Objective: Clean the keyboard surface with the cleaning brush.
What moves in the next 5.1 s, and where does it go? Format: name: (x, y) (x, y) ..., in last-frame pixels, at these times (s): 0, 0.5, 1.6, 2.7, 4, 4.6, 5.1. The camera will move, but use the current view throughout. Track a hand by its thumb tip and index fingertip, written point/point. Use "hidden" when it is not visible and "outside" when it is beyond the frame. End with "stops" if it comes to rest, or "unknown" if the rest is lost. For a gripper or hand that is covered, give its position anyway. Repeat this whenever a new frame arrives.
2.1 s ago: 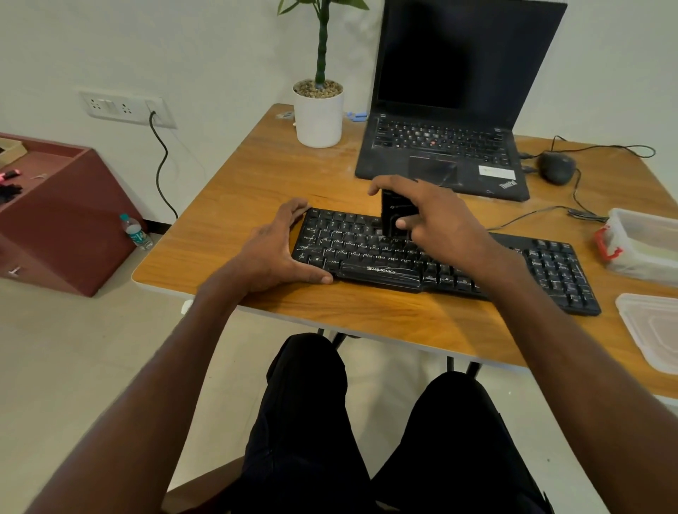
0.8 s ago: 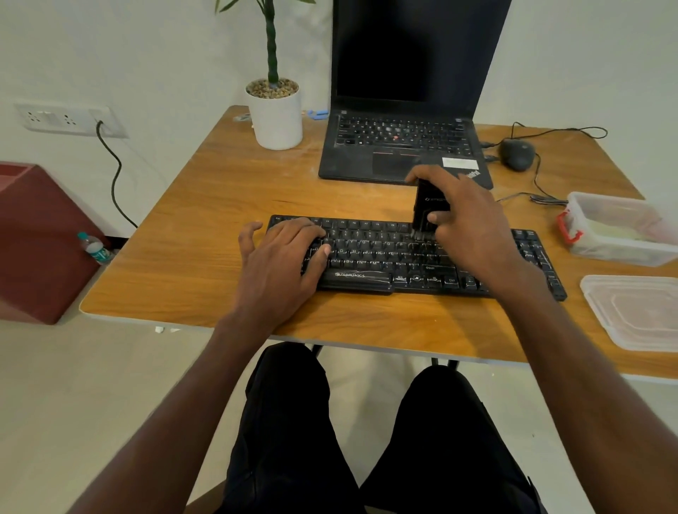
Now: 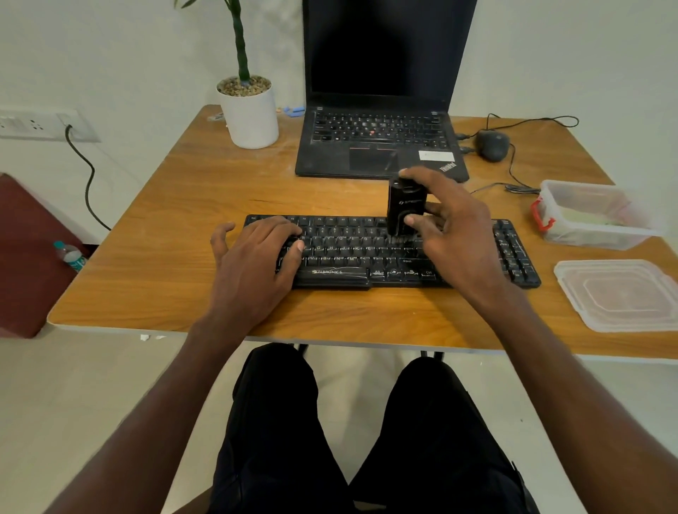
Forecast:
black cleaning brush: (405, 208) (394, 211) (446, 206) (475, 206) (494, 204) (469, 209) (471, 211)
left hand: (293, 243)/(296, 235) (292, 243)/(295, 234) (294, 244)/(298, 236) (390, 241)/(382, 223) (392, 246)/(376, 229) (391, 248)/(375, 233) (396, 245)/(377, 235)
right hand: (416, 215)/(411, 167) (404, 222)/(393, 170) (447, 217)/(425, 163) (480, 223)/(486, 172) (488, 215)/(502, 158) (487, 221)/(473, 168) (486, 222)/(454, 173)

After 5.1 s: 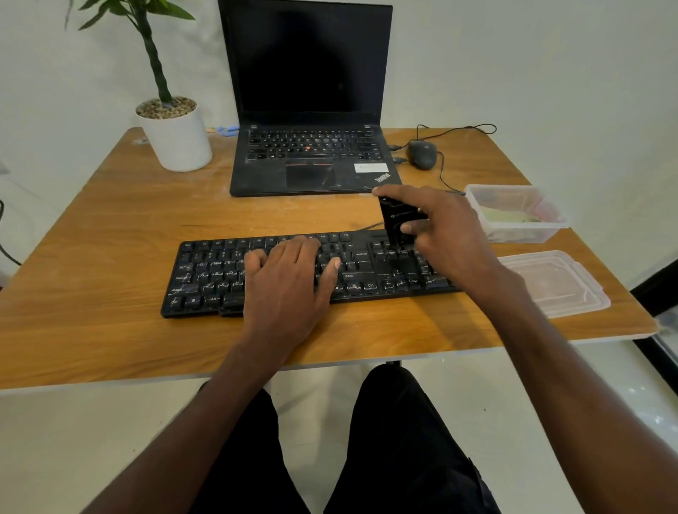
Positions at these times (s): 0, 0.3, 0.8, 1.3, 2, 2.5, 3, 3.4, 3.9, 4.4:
black cleaning brush: (399, 220) (403, 210) (401, 212) (400, 223) (440, 215) (436, 208) (412, 228) (431, 223) (461, 218) (468, 215)
right hand: (415, 229)/(379, 186) (414, 223)/(391, 177) (413, 223)/(391, 178) (412, 226)/(382, 180) (451, 218)/(422, 178) (445, 222)/(419, 187) (429, 232)/(395, 209) (446, 225)/(410, 205) (473, 220)/(444, 195) (483, 216)/(458, 190)

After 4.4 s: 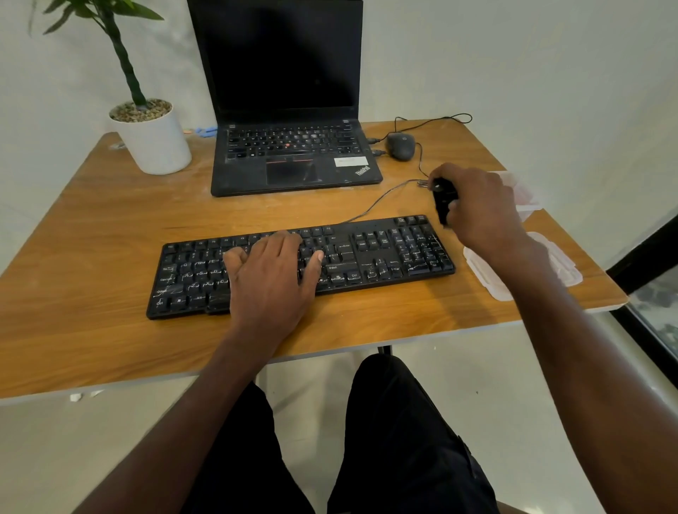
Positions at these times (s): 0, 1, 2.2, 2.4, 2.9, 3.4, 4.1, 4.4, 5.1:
black cleaning brush: (444, 201) (415, 203) (351, 209) (295, 221) (160, 224) (157, 240) (175, 237) (196, 231) (228, 234)
left hand: (315, 253)/(297, 248) (316, 252)/(298, 251) (242, 255)/(233, 239) (150, 259)/(138, 239) (191, 318)/(142, 226) (199, 312)/(141, 227) (198, 312)/(144, 229) (197, 312)/(148, 231) (194, 311)/(152, 235)
right hand: (458, 202)/(433, 178) (429, 210)/(400, 186) (357, 200)/(348, 156) (302, 209)/(280, 171) (165, 210)/(123, 182) (157, 249)/(106, 225) (170, 242)/(122, 210) (190, 239)/(154, 210) (229, 239)/(189, 217)

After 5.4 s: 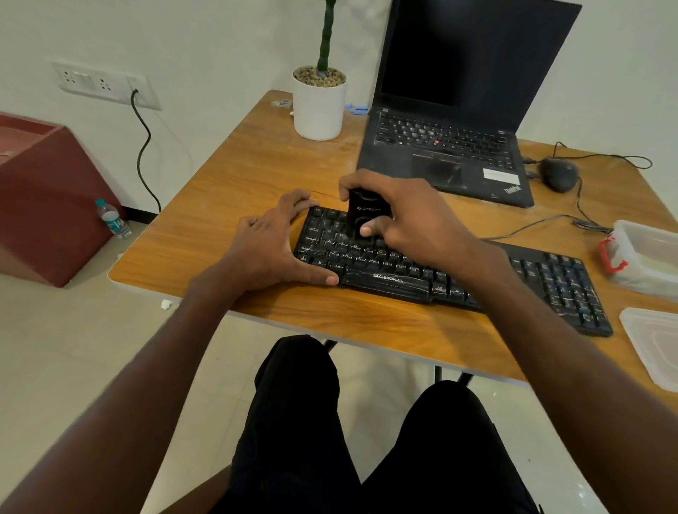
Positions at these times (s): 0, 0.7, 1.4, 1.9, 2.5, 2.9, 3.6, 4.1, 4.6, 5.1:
black cleaning brush: (366, 215) (360, 220) (416, 225) (405, 215) (433, 219) (463, 237) (460, 226) (498, 226) (521, 247) (518, 254)
left hand: (338, 278)/(311, 196) (339, 277)/(310, 194) (337, 278)/(311, 193) (373, 240)/(346, 193) (359, 227)/(348, 208) (340, 223)/(344, 208) (348, 222)/(354, 206) (402, 254)/(394, 237) stops
right hand: (367, 231)/(343, 195) (370, 225)/(334, 198) (420, 228)/(388, 205) (414, 210)/(394, 185) (429, 213)/(409, 188) (466, 232)/(436, 215) (448, 218)/(450, 199) (481, 224)/(491, 203) (495, 243)/(504, 225) (499, 249)/(500, 232)

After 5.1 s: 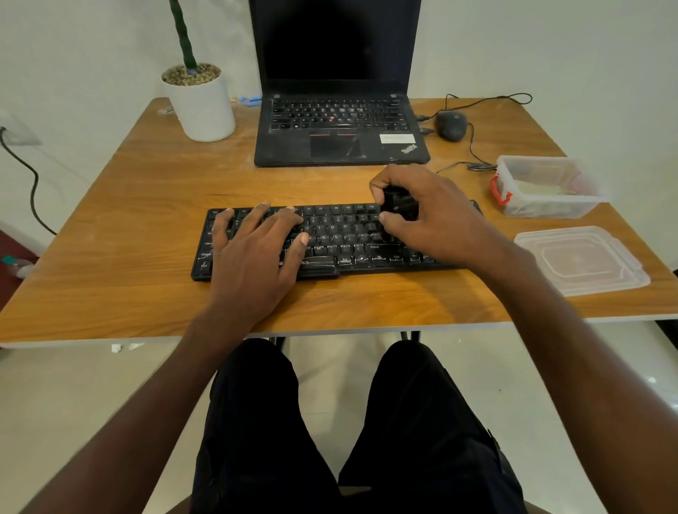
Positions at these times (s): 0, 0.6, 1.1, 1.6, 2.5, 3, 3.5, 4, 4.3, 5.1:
black cleaning brush: (398, 210) (410, 211) (430, 201) (434, 204) (470, 207) (471, 209) (490, 203) (512, 199) (510, 196) (516, 205)
left hand: (297, 234)/(293, 222) (297, 235)/(295, 224) (365, 229)/(354, 215) (366, 237)/(355, 227) stops
right hand: (382, 209)/(376, 193) (400, 212)/(396, 198) (421, 198)/(416, 185) (431, 201)/(428, 193) (458, 202)/(459, 195) (461, 212)/(458, 202) (473, 204)/(470, 192) (499, 192)/(495, 179) stops

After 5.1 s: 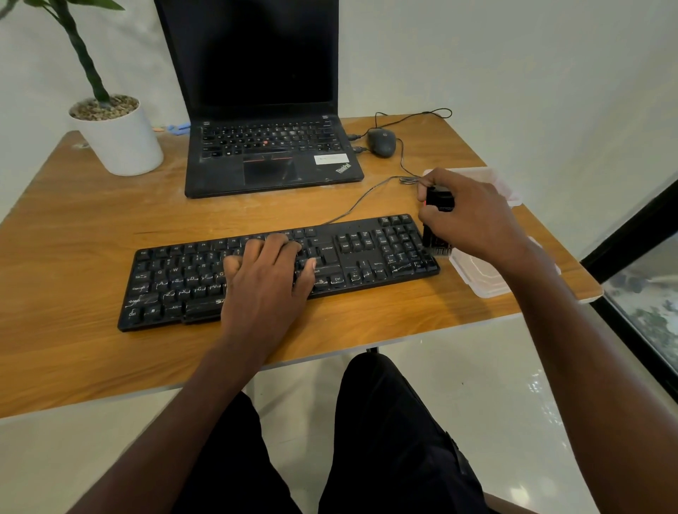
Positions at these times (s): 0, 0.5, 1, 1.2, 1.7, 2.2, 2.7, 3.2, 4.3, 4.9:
black cleaning brush: (438, 219) (422, 205) (415, 214) (377, 220) (214, 233) (118, 256) (119, 253) (156, 248) (250, 236) (208, 245)
left hand: (307, 263)/(292, 252) (304, 263)/(292, 252) (302, 259)/(294, 247) (254, 258)/(243, 233) (158, 331)/(127, 242) (172, 326)/(110, 235) (171, 327)/(117, 241) (170, 327)/(117, 239) (163, 330)/(120, 244) (165, 331)/(123, 244)
right hand: (423, 207)/(417, 195) (405, 205)/(399, 191) (405, 204)/(400, 188) (367, 211)/(366, 187) (199, 233)/(188, 194) (125, 262)/(67, 233) (123, 263)/(56, 233) (154, 251)/(112, 214) (252, 232)/(211, 213) (224, 250)/(177, 232)

